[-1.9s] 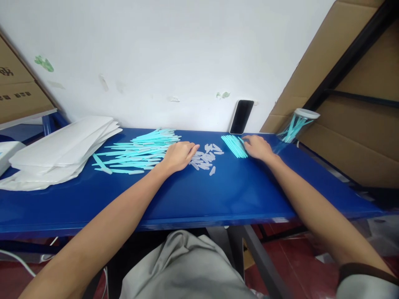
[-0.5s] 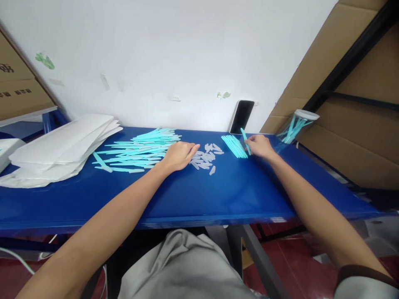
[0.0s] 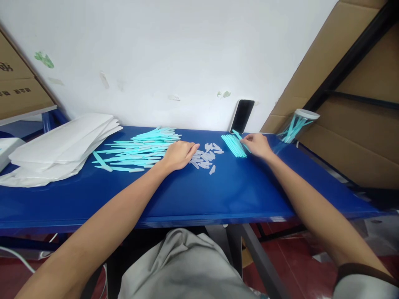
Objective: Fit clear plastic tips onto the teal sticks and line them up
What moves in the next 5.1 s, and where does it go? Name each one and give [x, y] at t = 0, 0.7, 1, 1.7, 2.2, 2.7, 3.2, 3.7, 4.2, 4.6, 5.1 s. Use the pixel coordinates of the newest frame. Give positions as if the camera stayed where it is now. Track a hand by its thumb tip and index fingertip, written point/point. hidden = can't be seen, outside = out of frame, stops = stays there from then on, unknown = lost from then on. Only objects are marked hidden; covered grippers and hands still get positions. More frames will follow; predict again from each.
teal plastic stick: [102, 162] [102, 162] [102, 162] [102, 162] [102, 162] [102, 162] [101, 166] [100, 150] [204, 144] [200, 151] [240, 130]
left hand: [198, 145]/[193, 155] [198, 145]/[193, 156] [198, 145]/[193, 155] [198, 146]/[193, 155] [198, 145]/[192, 155] [188, 139]/[183, 149] [98, 165]/[108, 162] [107, 154]/[108, 152] [198, 137]/[195, 139] [193, 145]/[186, 153] [190, 149]/[181, 155]
right hand: [242, 140]/[242, 143] [238, 142]/[239, 144] [240, 143]/[239, 145] [237, 144]/[238, 143] [234, 144]/[237, 143] [239, 138]/[238, 140] [228, 142]/[232, 151] [221, 150]/[227, 154] [215, 152]/[208, 139] [208, 158]/[197, 148] [244, 135]/[239, 130]

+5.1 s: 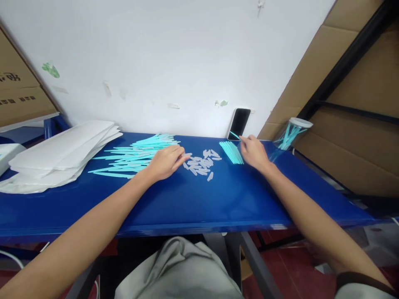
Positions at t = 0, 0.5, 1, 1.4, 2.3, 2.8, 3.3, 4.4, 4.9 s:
teal plastic stick: [238, 137] [238, 142] [237, 142] [236, 144] [238, 151] [239, 147] [238, 152] stops
teal plastic stick: [115, 174] [115, 174] [110, 172] [106, 171] [173, 172] [172, 179] stops
left hand: [189, 156]/[180, 162] [182, 150]/[178, 153] [145, 169]/[135, 175] [148, 170]/[137, 177] [194, 135]/[191, 152] [197, 152]/[193, 161] [198, 153]/[191, 162] [199, 153]/[192, 162] [192, 158]/[193, 161]
right hand: [242, 143]/[236, 137] [242, 146]/[236, 142] [241, 146]/[235, 143] [239, 150]/[234, 144] [240, 149]/[234, 147] [237, 150]/[234, 147] [237, 150]/[234, 145] [230, 151]/[232, 145] [232, 152]/[232, 145]

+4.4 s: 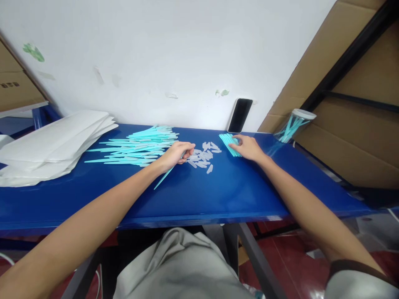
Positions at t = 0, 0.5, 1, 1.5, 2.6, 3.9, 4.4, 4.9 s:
teal plastic stick: [168, 171] [169, 170] [192, 165] [204, 152] [226, 142] hidden hidden hidden
left hand: [198, 146]/[190, 154] [190, 150]/[191, 154] [192, 139]/[192, 135] [201, 150]/[198, 147] [191, 146]/[192, 138] [169, 137]/[169, 136] [183, 135]/[190, 123] [205, 153]/[208, 136]
right hand: [230, 144]/[232, 137] [231, 145]/[231, 138] [233, 136]/[231, 138] [207, 159]/[212, 163] [227, 144]/[224, 142] [222, 146]/[222, 148] [223, 143]/[220, 141] [206, 158]/[201, 149]

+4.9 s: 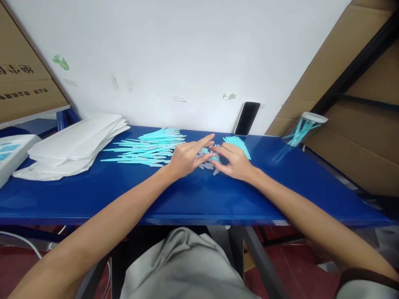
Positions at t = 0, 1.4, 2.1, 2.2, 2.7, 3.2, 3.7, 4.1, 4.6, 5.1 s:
teal plastic stick: [212, 158] [235, 128] [234, 138] [234, 140] [232, 141] [231, 138] [231, 141] hidden hidden hidden
teal plastic stick: hidden hidden hidden hidden hidden hidden hidden [161, 120] [171, 135] [176, 171]
left hand: [212, 155]/[215, 138] [202, 149]/[193, 152] [177, 141]/[175, 139] [177, 142]/[175, 140] [154, 137]/[154, 138] [154, 139]/[152, 139] [158, 129]/[156, 127] [163, 124]/[164, 119] [166, 124]/[166, 124] [173, 130]/[176, 134]
right hand: [212, 159]/[208, 151] [244, 137]/[236, 128] [236, 142]/[229, 138] [236, 144]/[229, 140] [232, 148]/[228, 146] [232, 147]/[228, 138] [232, 147]/[229, 143] [232, 148]/[231, 146] [229, 147]/[230, 149] [229, 147]/[228, 146]

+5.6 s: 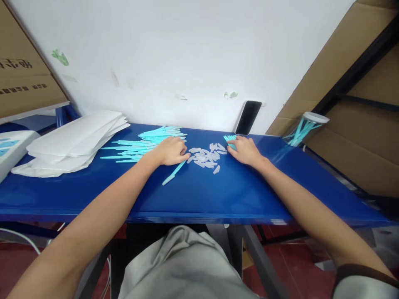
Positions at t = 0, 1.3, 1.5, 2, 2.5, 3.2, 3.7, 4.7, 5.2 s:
teal plastic stick: [176, 169] [176, 169] [176, 170] [183, 169] [211, 165] [216, 151] [206, 147] [215, 152] [217, 152]
clear plastic tip: hidden hidden hidden hidden hidden [209, 148] [191, 132] hidden hidden
left hand: [188, 155]/[178, 159] [188, 159]/[181, 161] [186, 159]/[180, 160] [192, 153]/[188, 157] [212, 149]/[207, 155] [215, 149]/[210, 157] [200, 127]/[189, 146] [210, 154]/[200, 163] [208, 153]/[200, 163]
right hand: [228, 145]/[227, 144] [228, 150]/[221, 144] [230, 150]/[220, 143] [221, 151]/[210, 145] [213, 155]/[203, 149] [217, 153]/[214, 156] [214, 157]/[218, 164] [213, 154]/[216, 154] [214, 154]/[221, 153]

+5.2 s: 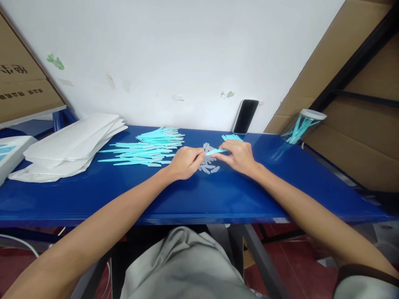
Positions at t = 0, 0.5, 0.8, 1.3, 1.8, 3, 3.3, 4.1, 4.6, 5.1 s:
teal plastic stick: [215, 152] [215, 148] [216, 150] [234, 131] [233, 137] [233, 140] [232, 143] [231, 146] hidden hidden
left hand: [205, 153]/[198, 163] [207, 152]/[201, 160] [207, 153]/[199, 161] [201, 154]/[194, 161] [172, 141]/[171, 137] [173, 136]/[173, 135] [173, 136]/[173, 134] [173, 133]/[174, 132] [174, 132]/[174, 132] [181, 129]/[182, 127]
right hand: [212, 154]/[219, 153] [216, 150]/[217, 149] [216, 150]/[218, 150] [237, 137]/[230, 132] [236, 141]/[229, 138] [232, 142]/[231, 138] [233, 143]/[230, 139] [232, 142]/[229, 143] [228, 144]/[226, 145] [227, 145]/[226, 145]

